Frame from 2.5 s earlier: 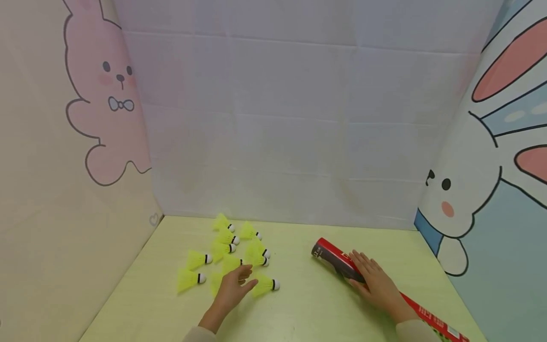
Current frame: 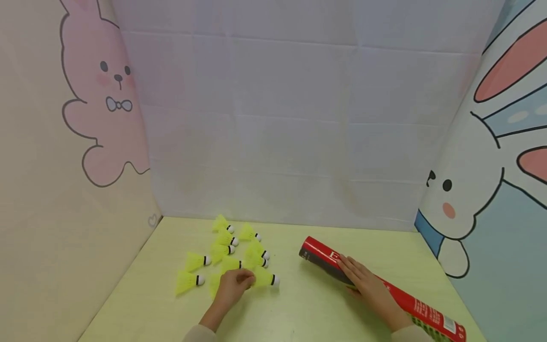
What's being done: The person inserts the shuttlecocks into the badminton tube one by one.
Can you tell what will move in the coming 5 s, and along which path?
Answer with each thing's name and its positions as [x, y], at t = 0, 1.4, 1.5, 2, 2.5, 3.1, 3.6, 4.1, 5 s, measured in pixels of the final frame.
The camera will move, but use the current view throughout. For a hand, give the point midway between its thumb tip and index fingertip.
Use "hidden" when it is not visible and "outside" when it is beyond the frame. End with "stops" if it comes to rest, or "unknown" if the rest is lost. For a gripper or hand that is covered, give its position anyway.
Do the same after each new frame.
red badminton tube: [382, 291] [360, 288] [360, 288] [355, 287] [355, 286] [355, 285] [356, 287] [358, 290] [359, 292]
yellow shuttlecock: [267, 278] [272, 244] [273, 244] [275, 244] hidden hidden hidden hidden hidden
left hand: [254, 279] [263, 244] [265, 245] [271, 251] [275, 253] [268, 248] [249, 252] [252, 261] [249, 252]
right hand: [339, 275] [323, 278] [322, 279] [319, 280] [319, 280] [321, 279] [321, 280] stops

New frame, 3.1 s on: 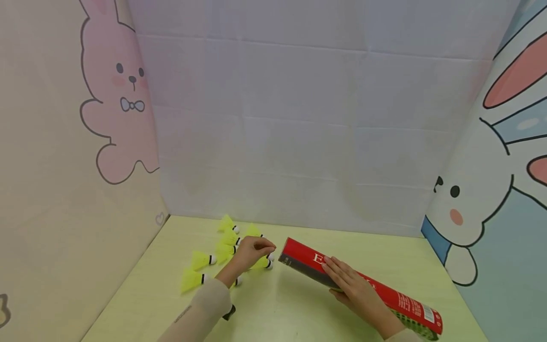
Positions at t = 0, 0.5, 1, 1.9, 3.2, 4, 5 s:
yellow shuttlecock: [262, 263] [262, 263] [263, 264] [267, 255] [275, 252] hidden hidden
left hand: [274, 249] [254, 253] [257, 261] [255, 252] [271, 256] [272, 260] [236, 248]

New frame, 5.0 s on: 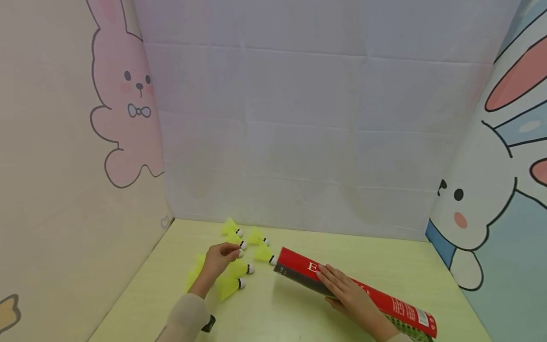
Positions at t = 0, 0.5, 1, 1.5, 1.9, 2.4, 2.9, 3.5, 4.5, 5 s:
yellow shuttlecock: [241, 269] [241, 269] [241, 269] [242, 269] [245, 264] [258, 255] [266, 257] [273, 258] [273, 264] hidden
left hand: [239, 251] [228, 259] [230, 265] [232, 265] [235, 260] [246, 253] [254, 255] [266, 259] [275, 265] [274, 267]

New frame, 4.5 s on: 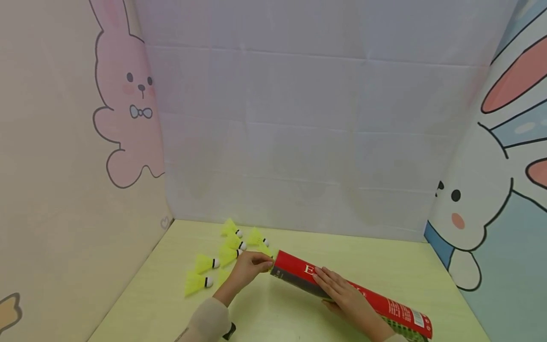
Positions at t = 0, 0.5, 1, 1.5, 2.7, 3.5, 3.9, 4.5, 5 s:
yellow shuttlecock: [230, 282] [230, 282] [230, 282] [230, 282] [230, 281] [235, 281] [239, 273] [251, 263] [265, 257]
left hand: [273, 264] [272, 266] [269, 265] [254, 259] [217, 279] [222, 281] [226, 274] [237, 264] [252, 259]

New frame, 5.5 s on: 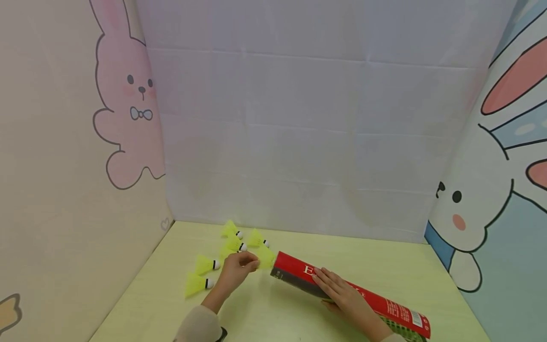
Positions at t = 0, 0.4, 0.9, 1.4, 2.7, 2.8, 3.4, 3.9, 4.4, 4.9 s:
yellow shuttlecock: [198, 284] [198, 284] [198, 284] [198, 284] [198, 284] [198, 284] [198, 284] [198, 284] [203, 281] [209, 278]
left hand: [258, 263] [261, 265] [267, 268] [269, 270] [227, 265] [221, 265] [191, 269] [183, 278] [189, 282] [195, 279]

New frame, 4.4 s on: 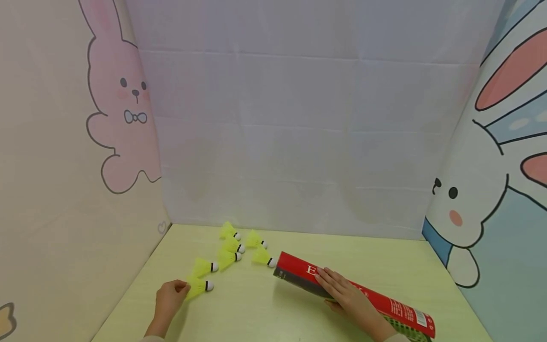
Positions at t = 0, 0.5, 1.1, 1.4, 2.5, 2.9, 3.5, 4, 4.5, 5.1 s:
yellow shuttlecock: [199, 287] [205, 283] [222, 271] [234, 266] [261, 261] [265, 263] [265, 268] hidden hidden hidden
left hand: [186, 287] [193, 283] [210, 271] [222, 266] [252, 261] [260, 264] [266, 269] [268, 271] [265, 269] [220, 254]

